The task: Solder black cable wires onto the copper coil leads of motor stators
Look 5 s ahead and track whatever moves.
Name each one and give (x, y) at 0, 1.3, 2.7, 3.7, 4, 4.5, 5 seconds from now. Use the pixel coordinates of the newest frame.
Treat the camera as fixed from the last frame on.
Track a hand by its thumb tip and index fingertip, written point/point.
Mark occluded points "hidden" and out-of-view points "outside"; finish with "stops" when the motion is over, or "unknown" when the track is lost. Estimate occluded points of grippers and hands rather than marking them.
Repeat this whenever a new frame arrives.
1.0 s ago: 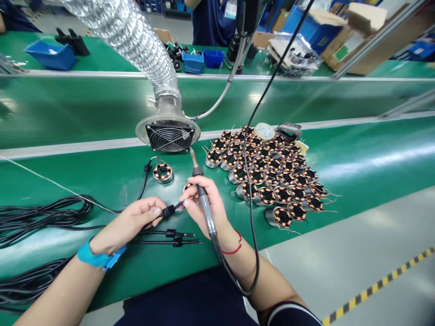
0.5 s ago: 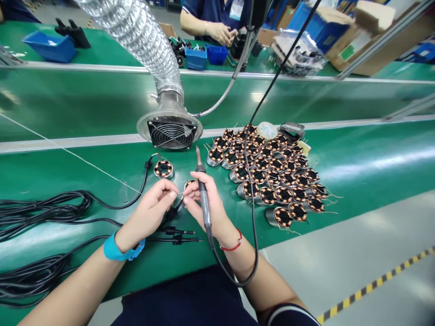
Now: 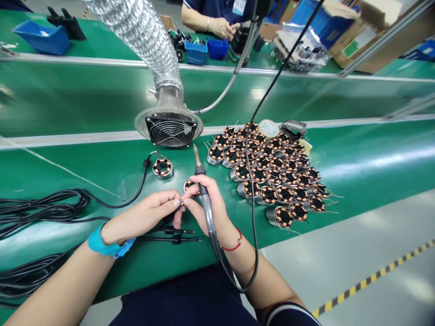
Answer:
grey soldering iron: (205, 199) (217, 215) (194, 195) (202, 196) (217, 211) (225, 226) (224, 227)
black power cable: (92, 218) (101, 212) (96, 216) (90, 220) (97, 218) (108, 214) (109, 214)
thin silver solder wire: (61, 168) (61, 168) (61, 168) (85, 153) (97, 166) (109, 171) (109, 171)
left hand: (183, 200)/(179, 215) (176, 182)/(174, 185) (174, 183)/(174, 185) (174, 188)/(176, 191) stops
right hand: (184, 200)/(191, 179) (202, 208)/(202, 199) (183, 189)/(180, 171) (190, 187)/(190, 169) (204, 200)/(203, 185) (207, 218)/(208, 208) (205, 220)/(206, 210)

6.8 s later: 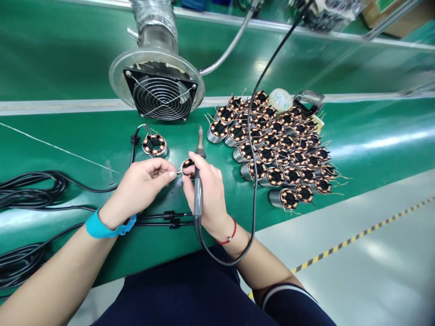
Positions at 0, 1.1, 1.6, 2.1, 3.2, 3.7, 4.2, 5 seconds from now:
grey soldering iron: (198, 183) (209, 188) (202, 184) (205, 185) (229, 223) (220, 213) (204, 190) (198, 182)
black power cable: (75, 206) (74, 205) (74, 205) (78, 205) (85, 204) (83, 205) (78, 207) (73, 206)
thin silver solder wire: (60, 149) (62, 124) (63, 131) (72, 135) (84, 149) (81, 147) (69, 144) (48, 152)
right hand: (187, 177)/(187, 153) (193, 184)/(187, 161) (188, 177)/(182, 160) (192, 179)/(189, 156) (209, 213)/(205, 202) (204, 203)/(203, 188) (190, 184)/(184, 164) (183, 183)/(180, 161)

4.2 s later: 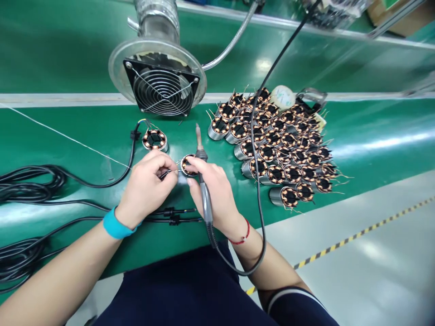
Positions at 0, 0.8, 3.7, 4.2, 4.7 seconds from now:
grey soldering iron: (205, 186) (198, 178) hidden hidden (217, 167)
copper-wound motor stator: (190, 166) (188, 172) (82, 19) outside outside
copper-wound motor stator: (155, 140) (155, 140) outside outside outside
black power cable: (63, 170) (63, 170) outside hidden hidden
black power cable: (76, 201) (63, 198) outside hidden hidden
thin silver solder wire: (67, 137) (5, 144) stops
left hand: (171, 172)/(175, 175) (181, 169)/(177, 174) outside/(1, 171) unknown

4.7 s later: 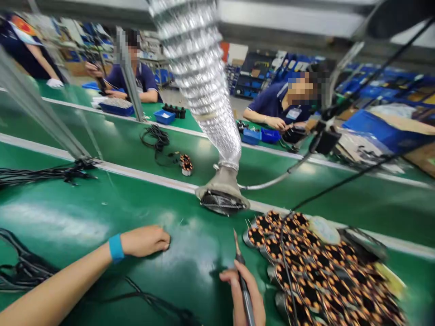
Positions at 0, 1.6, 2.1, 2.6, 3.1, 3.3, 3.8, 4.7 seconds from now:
grey soldering iron: (244, 285) outside (284, 317) (247, 265) (228, 304) (220, 302) (225, 295) (247, 294)
copper-wound motor stator: (254, 237) (254, 237) (254, 237) (242, 245) (209, 286) (208, 286) (214, 277) (234, 274)
black power cable: (31, 270) hidden (138, 253) (135, 253) (133, 256) (135, 255) (137, 254) (140, 252)
black power cable: (24, 283) hidden (110, 275) (112, 278) (106, 276) stops
right hand: (229, 277)/(228, 261) (243, 306)/(242, 287) (271, 299)/(266, 278) (241, 258)/(239, 245) (215, 297)/(212, 277) (204, 301)/(208, 273) (211, 293)/(212, 266) (232, 290)/(240, 261)

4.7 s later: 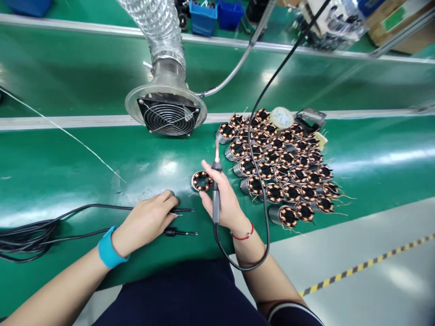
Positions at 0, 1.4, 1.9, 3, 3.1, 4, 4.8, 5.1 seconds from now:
grey soldering iron: (216, 190) (200, 204) (221, 207) (225, 220) (224, 220) (212, 204) (207, 197) (225, 224)
black power cable: (88, 206) (73, 219) (83, 217) (93, 213) (93, 213) (90, 215) (84, 218) (91, 216)
left hand: (173, 212)/(175, 210) (175, 198)/(174, 212) (178, 182)/(176, 189) (173, 182)/(172, 185) (173, 182)/(172, 186) (176, 181)/(174, 186) (174, 189)/(177, 192) (179, 192)/(179, 194)
right hand: (203, 193)/(204, 167) (181, 202)/(182, 182) (206, 195)/(207, 175) (208, 211)/(207, 200) (208, 211)/(207, 200) (199, 194)/(196, 175) (194, 189)/(194, 169) (210, 214)/(211, 199)

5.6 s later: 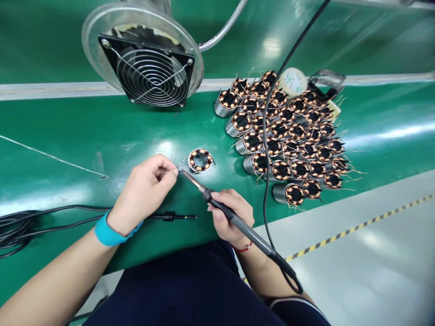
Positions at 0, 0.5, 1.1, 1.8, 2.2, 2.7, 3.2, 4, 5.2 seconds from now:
grey soldering iron: (233, 217) (232, 216) (209, 191) (206, 187) (207, 186) (209, 182) (203, 182) (238, 232) (235, 229)
black power cable: (71, 206) (72, 207) (71, 209) (61, 210) (62, 211) (67, 210) (72, 210) (79, 209) (79, 209)
thin silver solder wire: (53, 158) (53, 158) (53, 158) (40, 119) (42, 120) (53, 139) (63, 144) (74, 159) (74, 160)
right hand: (214, 210)/(211, 196) (214, 208)/(213, 192) (191, 177)/(190, 157) (189, 175)/(188, 152) (193, 177)/(187, 153) (197, 170)/(190, 151) (190, 174)/(183, 154) (214, 218)/(214, 209) (214, 217)/(215, 208)

